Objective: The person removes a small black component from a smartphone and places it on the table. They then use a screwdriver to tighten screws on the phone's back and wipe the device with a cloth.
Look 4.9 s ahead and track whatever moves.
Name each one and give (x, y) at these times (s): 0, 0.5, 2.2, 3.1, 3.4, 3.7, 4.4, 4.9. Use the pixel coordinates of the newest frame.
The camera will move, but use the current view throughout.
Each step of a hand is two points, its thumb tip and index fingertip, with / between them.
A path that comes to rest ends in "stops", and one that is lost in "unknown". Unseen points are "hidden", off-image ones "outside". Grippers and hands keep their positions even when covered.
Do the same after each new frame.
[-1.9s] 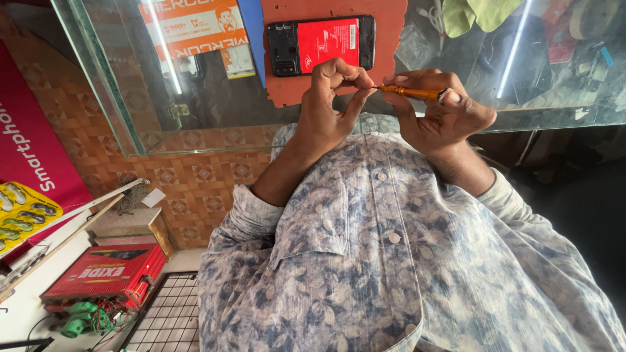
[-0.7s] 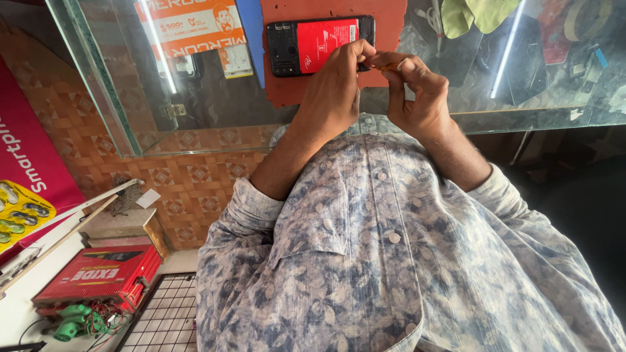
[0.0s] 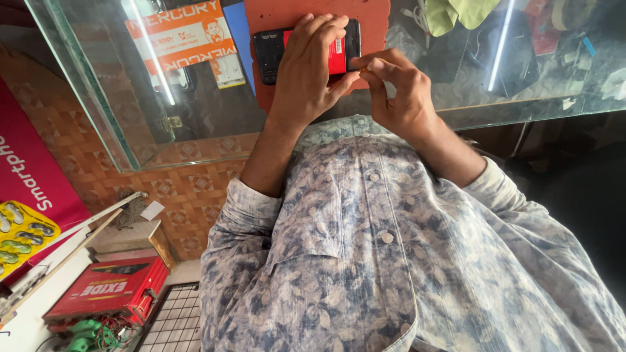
orange precision screwdriver: (368, 68) (363, 72) (373, 73) (405, 64) (404, 59) (393, 62) (367, 89) (367, 73)
left hand: (358, 74)/(341, 30) (360, 72)/(342, 23) outside/(356, 5) (345, 76)/(332, 63) (346, 77)/(337, 67) (351, 71)/(346, 58) (348, 76)/(345, 48) (352, 71)/(342, 47)
right hand: (361, 72)/(383, 55) (361, 77)/(379, 67) (373, 74)/(386, 63) (387, 70)/(437, 61) (387, 65)/(434, 50) (380, 70)/(415, 59) (376, 87)/(362, 90) (376, 75)/(378, 78)

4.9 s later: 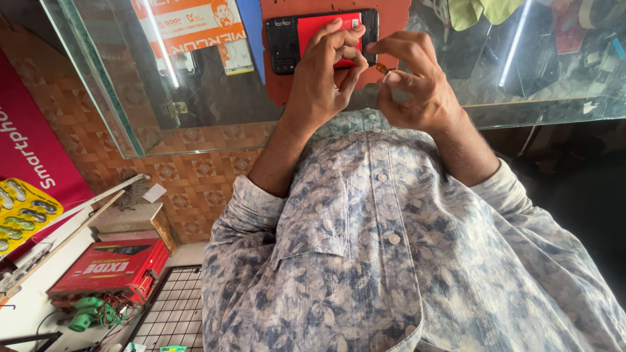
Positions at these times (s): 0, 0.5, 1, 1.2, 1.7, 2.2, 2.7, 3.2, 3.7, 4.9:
orange precision screwdriver: (382, 68) (395, 62) (377, 72) (388, 64) (387, 67) (390, 64) (393, 61) (428, 54) (404, 59) (387, 73)
left hand: (364, 64)/(355, 39) (364, 62)/(356, 40) (363, 64)/(359, 38) (364, 66)/(358, 37) (365, 62)/(355, 39) (365, 64)/(355, 41) (366, 61)/(352, 39) (361, 59)/(348, 46) (366, 66)/(347, 22) (365, 63)/(347, 47)
right hand: (390, 70)/(395, 76) (375, 64)/(418, 51) (388, 73)/(389, 71) (370, 64)/(403, 54) (372, 63)/(406, 46) (377, 70)/(403, 58) (369, 58)/(410, 49) (411, 50)/(470, 50) (382, 67)/(441, 55) (385, 70)/(396, 67)

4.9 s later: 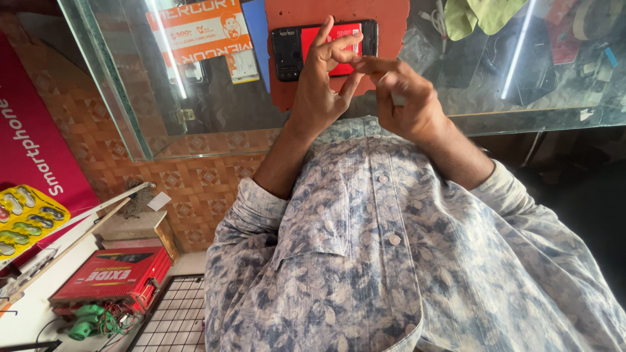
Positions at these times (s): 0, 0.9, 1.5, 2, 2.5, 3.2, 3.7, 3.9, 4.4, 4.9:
orange precision screwdriver: (383, 78) (444, 45) (410, 87) (392, 74) (386, 45) (379, 48) (370, 48) (368, 47) (372, 48) (379, 42)
left hand: (363, 70)/(346, 54) (321, 65)/(287, 59) (367, 86)/(336, 93) (365, 71)/(349, 71) (352, 65)/(360, 35) (343, 67)/(355, 40) (363, 74)/(335, 13) (368, 76)/(335, 19) (371, 72)/(340, 10) (371, 75)/(338, 21)
right hand: (382, 75)/(391, 72) (426, 50)/(491, 31) (396, 89)/(453, 79) (388, 74)/(418, 71) (389, 50)/(414, 29) (378, 55)/(399, 40) (351, 48)/(382, 30) (357, 47)/(384, 29) (364, 55)/(392, 44) (372, 42)/(394, 28)

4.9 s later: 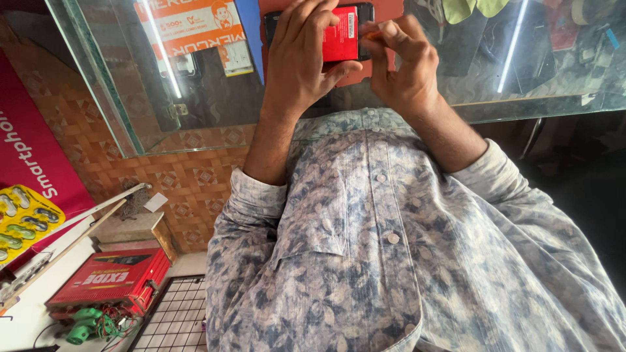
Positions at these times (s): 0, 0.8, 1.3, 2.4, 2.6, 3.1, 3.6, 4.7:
black smartphone with red battery: (320, 35) (329, 45) (367, 42) (426, 39) (434, 38) (429, 36) (388, 46) (276, 89)
orange precision screwdriver: (375, 34) outside outside outside outside outside outside (414, 33)
left hand: (369, 69)/(333, 12) (333, 79)/(305, 14) (363, 72)/(350, 21) (418, 93)/(417, 26) (420, 62)/(426, 26) (414, 60)/(423, 23) (368, 66)/(367, 28) (263, 93)/(265, 46)
right hand: (368, 34)/(390, 19) outside (494, 7)/outside (539, 23)/outside (550, 21)/(577, 2) (521, 48)/(538, 39) (446, 99)/(465, 88) (423, 46)/(427, 33)

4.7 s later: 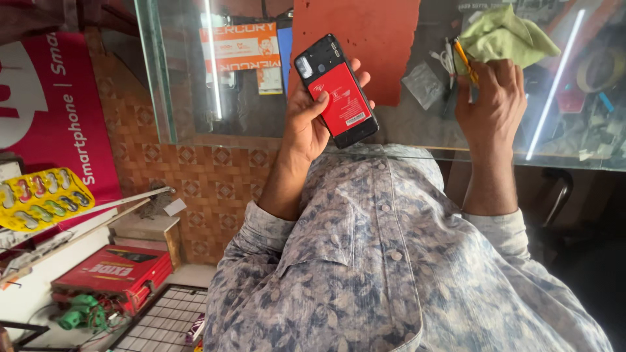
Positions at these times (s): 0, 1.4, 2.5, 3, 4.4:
black smartphone with red battery: (336, 92) (380, 73) (405, 110) (399, 108) (495, 28)
light green cloth: (506, 39) (506, 39) (426, 61) (423, 67) (502, 76)
left hand: (325, 93)/(333, 56) (366, 66)/(382, 29) (406, 99)/(415, 53) (402, 99)/(410, 53) outside

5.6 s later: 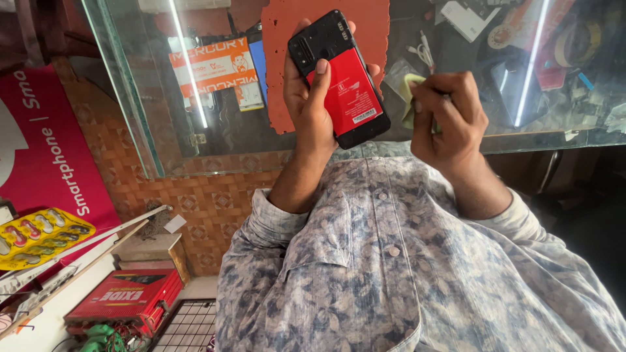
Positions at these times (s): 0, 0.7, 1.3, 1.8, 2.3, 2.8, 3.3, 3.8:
black smartphone with red battery: (339, 80) (376, 87) (390, 91) (386, 91) (373, 84) (372, 78) (351, 73) (350, 71)
light green cloth: (415, 90) (475, 75) (605, 53) stops
left hand: (323, 64)/(310, 23) (331, 60)/(374, 26) (383, 73)/(385, 40) (390, 75)/(379, 46) (358, 60)/(354, 36) (317, 83)/(319, 71) (325, 90)/(326, 78) (310, 90)/(323, 77)
right hand: (422, 103)/(408, 90) (480, 77)/(472, 72) (431, 99)/(429, 100) (407, 102)/(407, 103) (400, 90)/(396, 83) (394, 85)/(391, 77) (376, 80)/(378, 63) (408, 77)/(405, 77)

